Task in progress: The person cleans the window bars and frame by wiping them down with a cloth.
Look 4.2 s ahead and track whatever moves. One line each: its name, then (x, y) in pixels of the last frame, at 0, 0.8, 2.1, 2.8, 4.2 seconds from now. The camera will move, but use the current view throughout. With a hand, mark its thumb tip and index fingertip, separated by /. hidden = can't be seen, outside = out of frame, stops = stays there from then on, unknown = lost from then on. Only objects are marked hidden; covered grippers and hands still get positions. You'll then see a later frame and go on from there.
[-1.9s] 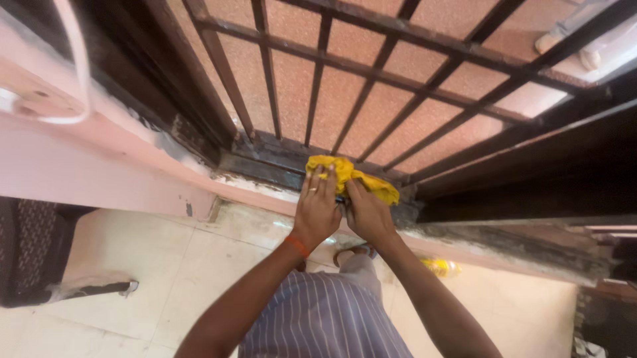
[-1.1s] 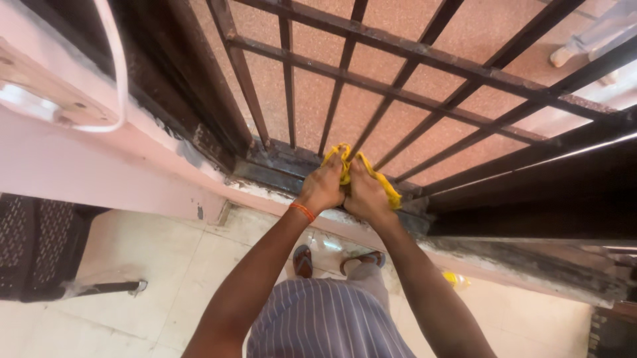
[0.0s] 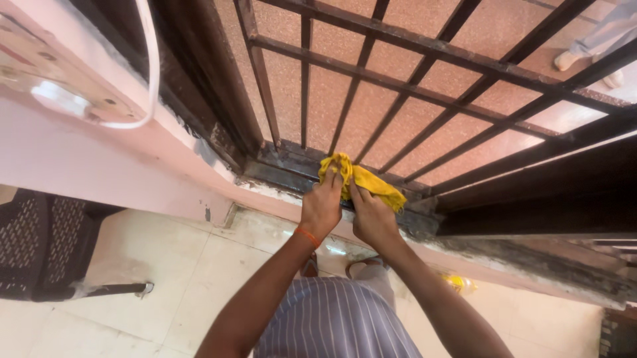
yellow cleaning cloth: (358, 180) (359, 179) (352, 166) (387, 94) (372, 127)
left hand: (334, 199)/(337, 173) (354, 192)/(353, 157) (357, 168)/(350, 160) (390, 106)/(391, 91) (383, 131)/(384, 123)
right hand: (361, 215)/(354, 178) (352, 201)/(360, 173) (360, 174)/(365, 161) (399, 114)/(402, 93) (383, 133)/(388, 116)

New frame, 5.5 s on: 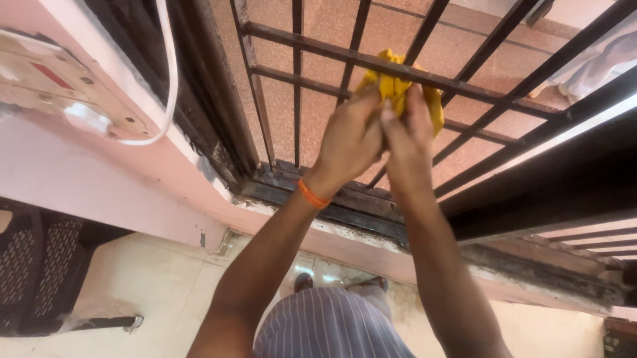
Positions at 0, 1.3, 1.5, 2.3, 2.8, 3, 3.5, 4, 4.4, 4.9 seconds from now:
yellow cleaning cloth: (396, 87) (346, 101) (343, 100) (343, 133) (331, 81) (330, 94) (325, 96) (341, 97) (338, 113) (333, 134)
left hand: (384, 108)/(393, 109) (329, 145)/(325, 118) (316, 151)/(313, 118) (302, 157)/(310, 134) (338, 115)/(351, 74) (352, 139)/(339, 88) (349, 146)/(324, 87) (371, 151)/(339, 101) (359, 147)/(331, 100) (351, 169)/(335, 138)
right hand: (387, 112)/(399, 81) (362, 106)/(373, 52) (349, 129)/(365, 76) (379, 136)/(386, 100) (356, 114)/(365, 54) (330, 128)/(358, 82) (324, 152)/(332, 92) (334, 147)/(360, 91) (357, 144)/(356, 96) (335, 169)/(350, 119)

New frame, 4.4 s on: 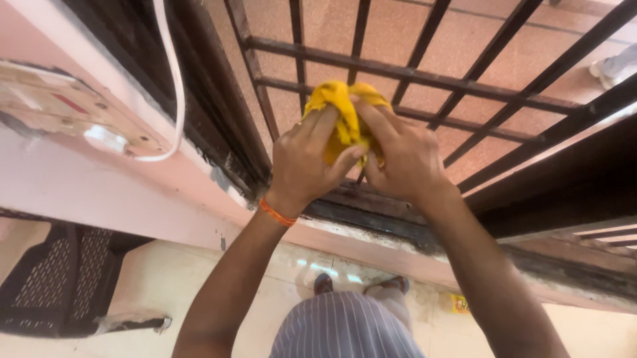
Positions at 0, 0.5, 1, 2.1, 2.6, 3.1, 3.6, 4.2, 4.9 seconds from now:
yellow cleaning cloth: (344, 114) (340, 136) (329, 116) (355, 108) (354, 119) (344, 124) (340, 127) (335, 140) (326, 153)
left hand: (367, 149)/(337, 102) (359, 171)/(343, 140) (330, 135)/(339, 124) (365, 111)/(362, 102) (362, 124)/(359, 115) (351, 131)/(351, 119) (336, 130)/(346, 125) (333, 142)/(340, 136) (309, 169)/(310, 152)
right hand: (365, 145)/(362, 96) (344, 170)/(357, 120) (343, 112)/(346, 96) (355, 125)/(355, 114) (359, 132)/(356, 128) (349, 135)/(348, 134) (340, 144)/(345, 136) (338, 152)/(340, 148) (345, 179)/(359, 152)

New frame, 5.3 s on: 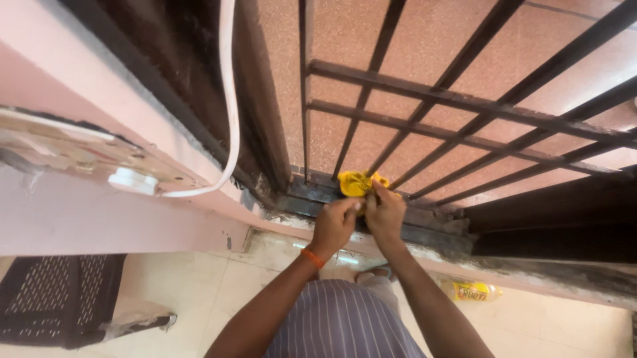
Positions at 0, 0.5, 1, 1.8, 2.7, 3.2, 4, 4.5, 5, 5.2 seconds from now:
yellow cleaning cloth: (359, 184) (351, 199) (361, 233) (365, 185) (363, 188) (367, 175) (358, 181) (358, 185) (355, 200) (356, 222)
left hand: (357, 203)/(358, 201) (346, 190)/(349, 191) (322, 235)/(330, 247) (345, 213)/(360, 199) (344, 211)/(359, 205) (367, 193)/(379, 179) (366, 194)/(372, 195) (362, 198)/(367, 202) (357, 236)/(360, 223) (343, 250)/(346, 240)
right hand: (371, 192)/(374, 179) (367, 202)/(370, 184) (420, 243)/(422, 237) (380, 190)/(398, 158) (369, 207)/(393, 169) (373, 213)/(389, 174) (363, 201)/(374, 180) (364, 208)/(375, 183) (349, 235)/(366, 204) (358, 264)/(374, 232)

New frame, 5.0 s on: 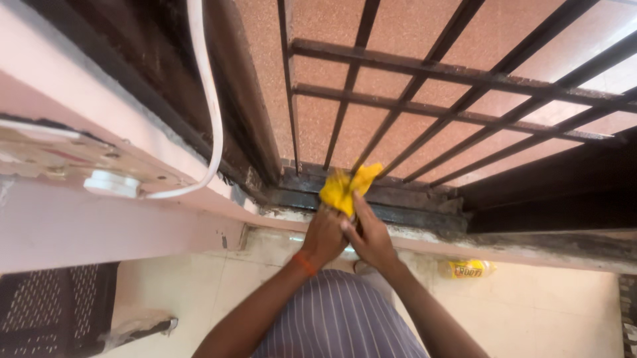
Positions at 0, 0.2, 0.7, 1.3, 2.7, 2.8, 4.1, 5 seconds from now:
yellow cleaning cloth: (347, 187) (350, 209) (355, 198) (344, 206) (332, 186) (331, 204) (348, 210) outside
left hand: (352, 223)/(354, 209) (338, 238)/(341, 228) (347, 223)/(343, 208) (336, 226)/(337, 223) (317, 198)/(320, 192) (315, 206)/(320, 197) (298, 213)/(300, 204) (405, 124)/outside
right hand: (344, 223)/(358, 190) (355, 251)/(369, 218) (363, 236)/(380, 212) (355, 229)/(354, 228) (333, 208)/(330, 201) (331, 226)/(336, 208) (412, 195)/(403, 181) (335, 33)/outside

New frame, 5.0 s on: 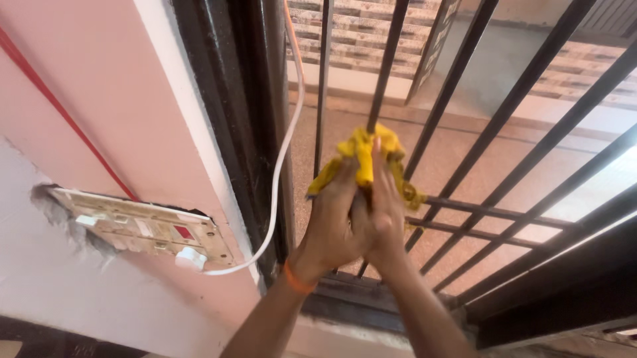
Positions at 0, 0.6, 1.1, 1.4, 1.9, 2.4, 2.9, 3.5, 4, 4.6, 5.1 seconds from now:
yellow cleaning cloth: (365, 161) (361, 158) (370, 165) (375, 133) (373, 166) (367, 174) (363, 174) (367, 192) (362, 204) (363, 208) (365, 210)
left hand: (389, 226)/(371, 155) (395, 229)/(365, 142) (405, 230)/(369, 156) (414, 202)/(365, 118) (406, 227)/(361, 152) (401, 222)/(356, 159) (401, 224)/(349, 150) (395, 252)/(355, 183) (390, 233)/(355, 190) (390, 253)/(354, 193) (392, 263)/(355, 197)
right hand: (355, 179)/(375, 141) (352, 178)/(366, 145) (357, 189)/(367, 156) (352, 186)/(363, 155) (347, 210)/(357, 168) (359, 210)/(372, 162) (355, 216)/(364, 163) (378, 238)/(371, 203) (359, 225)/(369, 179) (353, 244)/(365, 196) (358, 251)/(371, 207)

